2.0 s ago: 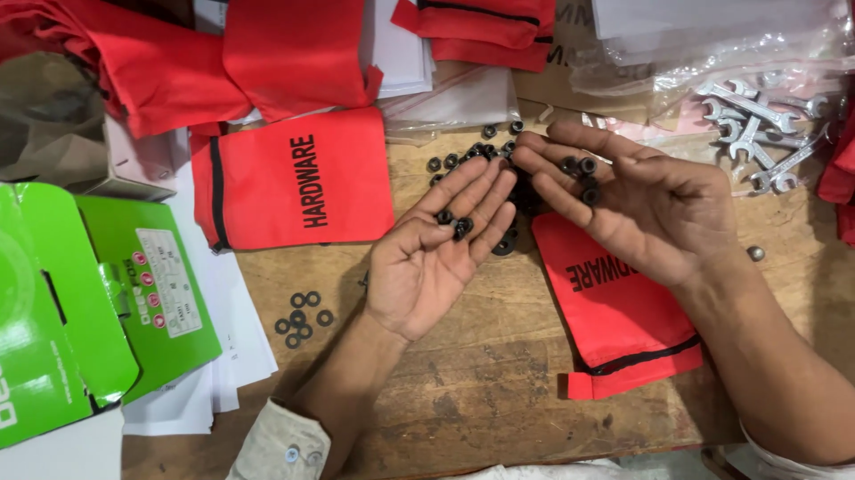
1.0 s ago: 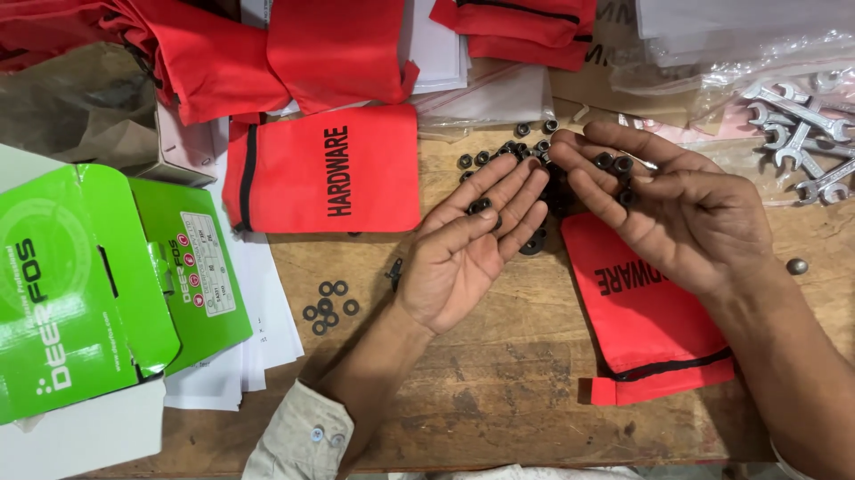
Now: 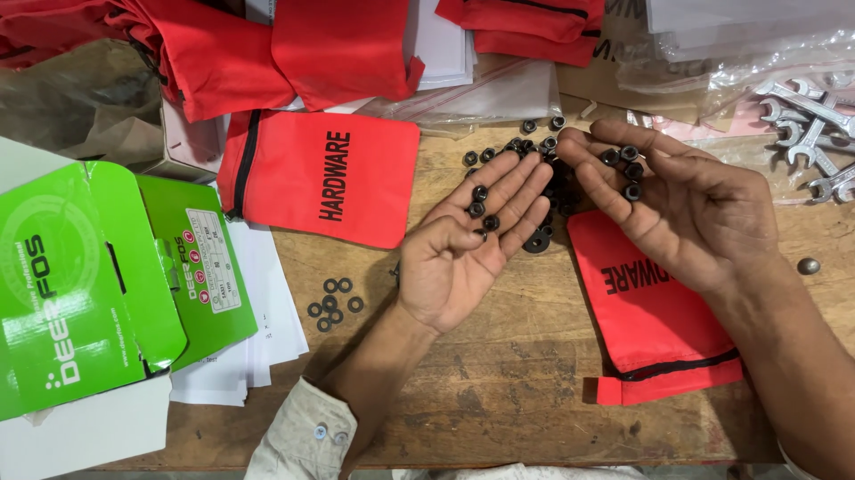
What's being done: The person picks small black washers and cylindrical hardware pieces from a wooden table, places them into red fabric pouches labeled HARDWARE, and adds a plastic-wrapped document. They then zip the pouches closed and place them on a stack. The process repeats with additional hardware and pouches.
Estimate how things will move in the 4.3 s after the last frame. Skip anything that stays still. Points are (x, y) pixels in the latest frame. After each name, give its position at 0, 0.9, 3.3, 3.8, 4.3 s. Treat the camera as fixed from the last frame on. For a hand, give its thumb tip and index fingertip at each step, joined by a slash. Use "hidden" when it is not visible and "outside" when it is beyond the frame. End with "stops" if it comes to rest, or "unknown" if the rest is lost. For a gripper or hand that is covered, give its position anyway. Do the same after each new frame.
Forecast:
handful of black cylindrical nuts: (627, 168) (623, 167) (633, 106) (643, 139) (649, 178)
handful of black cylindrical nuts: (482, 211) (478, 203) hidden hidden (538, 280)
left hand: (478, 233)/(515, 153) (499, 229)/(517, 148) unknown
right hand: (659, 150)/(599, 129) (654, 165)/(596, 129) (689, 70)/(619, 74) (696, 98)/(635, 105) (750, 152)/(630, 125)

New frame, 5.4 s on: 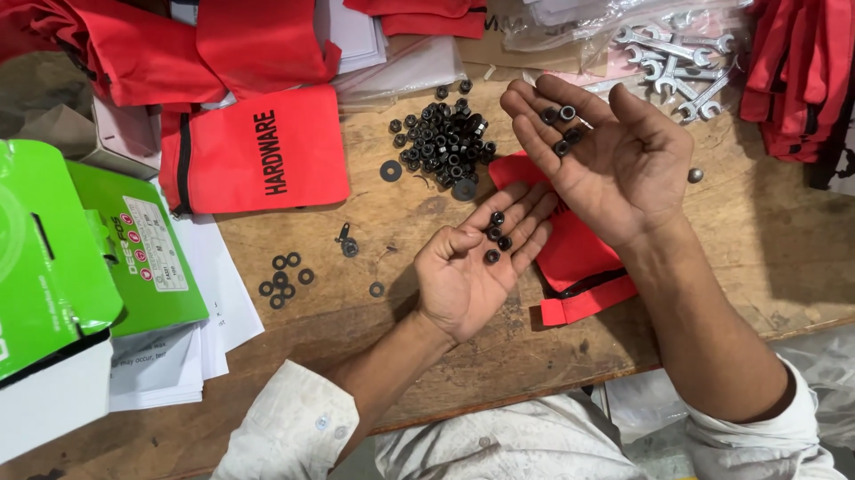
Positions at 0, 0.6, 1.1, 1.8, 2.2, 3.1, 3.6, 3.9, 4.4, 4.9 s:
red HARDWARE zip pouch: (572, 251) (572, 251) (572, 251) (572, 251) (581, 187) (641, 190) (646, 195) (643, 196) (605, 208) (591, 239)
handful of black cylindrical nuts: (562, 128) (556, 133) (523, 208) (594, 226) (712, 258) (679, 244) hidden hidden hidden hidden
handful of black cylindrical nuts: (496, 236) (494, 238) (506, 212) hidden hidden hidden hidden hidden hidden hidden
left hand: (472, 233)/(519, 185) (468, 225)/(521, 185) (470, 176)/(508, 165) (589, 185)/(645, 175) (627, 257)/(625, 208) (662, 213)/(664, 194) (648, 216)/(648, 197) (639, 214)/(641, 192) (602, 220)/(600, 201) (587, 238)/(578, 224)
right hand: (623, 85)/(541, 82) (630, 76)/(533, 84) (585, 165)/(505, 160) (625, 195)/(606, 184) (756, 233)/(704, 216) (783, 209)/(685, 182) (803, 215)/(670, 184) (756, 242)/(675, 208) (781, 305)/(776, 278) outside

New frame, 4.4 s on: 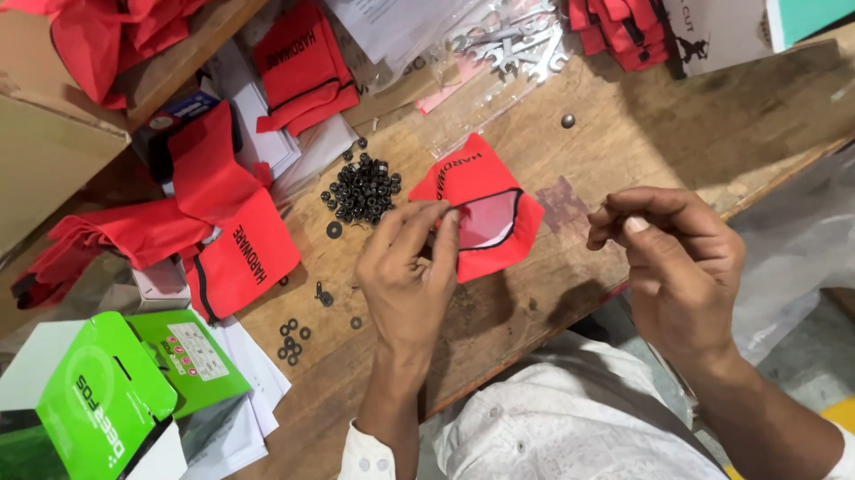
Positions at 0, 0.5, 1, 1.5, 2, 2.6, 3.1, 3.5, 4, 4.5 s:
red HARDWARE zip pouch: (476, 207) (488, 233) stops
plastic-wrapped document: hidden outside outside outside outside (411, 229) (428, 224) (426, 238) (444, 236) (471, 242)
left hand: (455, 221)/(449, 207) (464, 236)/(459, 228) (427, 244)/(429, 238) (423, 244)/(427, 243) (404, 240)/(422, 224) (389, 239)/(395, 211) (361, 227)/(400, 206) (332, 234)/(389, 204) (431, 258)/(430, 221) (445, 253)/(452, 235)
right hand: (636, 229)/(620, 208) (495, 4)/outside outside outside outside (422, 207)/(422, 160) (449, 95)/(461, 97) (482, 243)/(468, 230) (461, 229)/(431, 178) (496, 224)/(479, 203)

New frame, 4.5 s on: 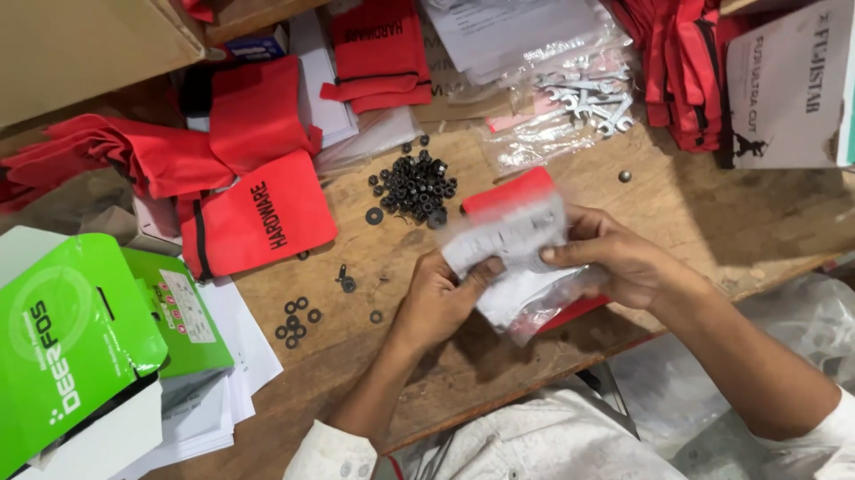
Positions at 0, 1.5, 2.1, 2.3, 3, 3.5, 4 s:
red HARDWARE zip pouch: (521, 197) (521, 197) (532, 225) (527, 223) (543, 221) (539, 218) (532, 216)
plastic-wrapped document: (514, 264) (583, 304) (657, 284) (624, 298) (596, 306) (598, 288) (604, 269)
left hand: (500, 270)/(510, 253) (543, 288)/(559, 262) (560, 286)/(560, 251) (547, 263)/(546, 250) (579, 258)/(578, 250) (576, 271)/(579, 257) (577, 258)/(577, 240)
right hand: (549, 252)/(531, 228) (608, 330)/(584, 267) (665, 296)/(654, 263) (649, 300)/(647, 270) (606, 293)/(599, 256) (614, 258)/(594, 260) (631, 264)/(625, 232)

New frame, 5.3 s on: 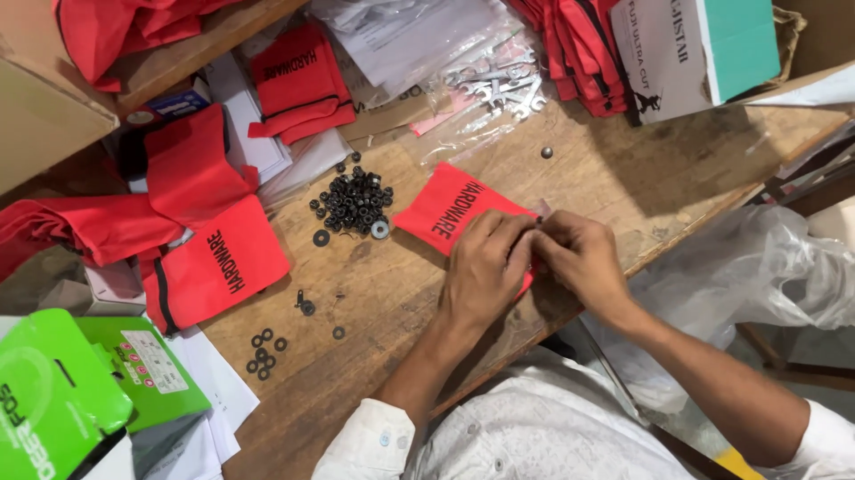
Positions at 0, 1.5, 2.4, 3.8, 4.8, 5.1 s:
red HARDWARE zip pouch: (461, 217) (442, 227) (461, 222) (472, 221) stops
left hand: (531, 239)/(531, 219) (510, 255)/(503, 205) (464, 269)/(461, 244) (459, 282)/(462, 249) (459, 277)/(462, 258) (458, 275)/(460, 256)
right hand: (539, 232)/(541, 238) (511, 254)/(518, 236) (501, 262)/(478, 230) (486, 262)/(476, 247) (517, 159)/(508, 145) (538, 167)/(530, 156)

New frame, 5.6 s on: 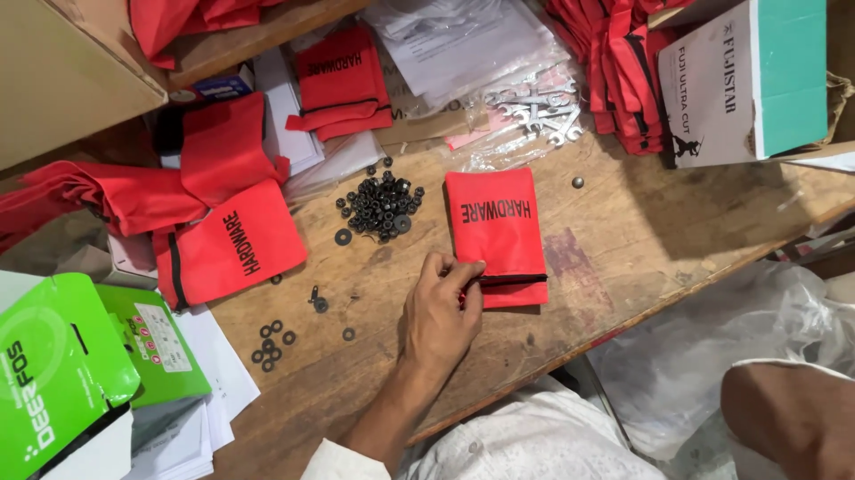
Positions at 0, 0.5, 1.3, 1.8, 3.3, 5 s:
red HARDWARE zip pouch: (497, 237) (496, 236) (493, 235) (490, 230) (497, 256) hidden
left hand: (473, 285)/(478, 264) (469, 295)/(452, 259) (457, 276)/(440, 254) (444, 277)/(428, 253) (441, 287)/(416, 246) (445, 307)/(451, 266)
right hand: (679, 370)/(661, 343) (502, 300)/(484, 281) (468, 296)/(457, 285) (461, 302)/(443, 281) (553, 292)/(514, 237) (406, 104)/(374, 102)

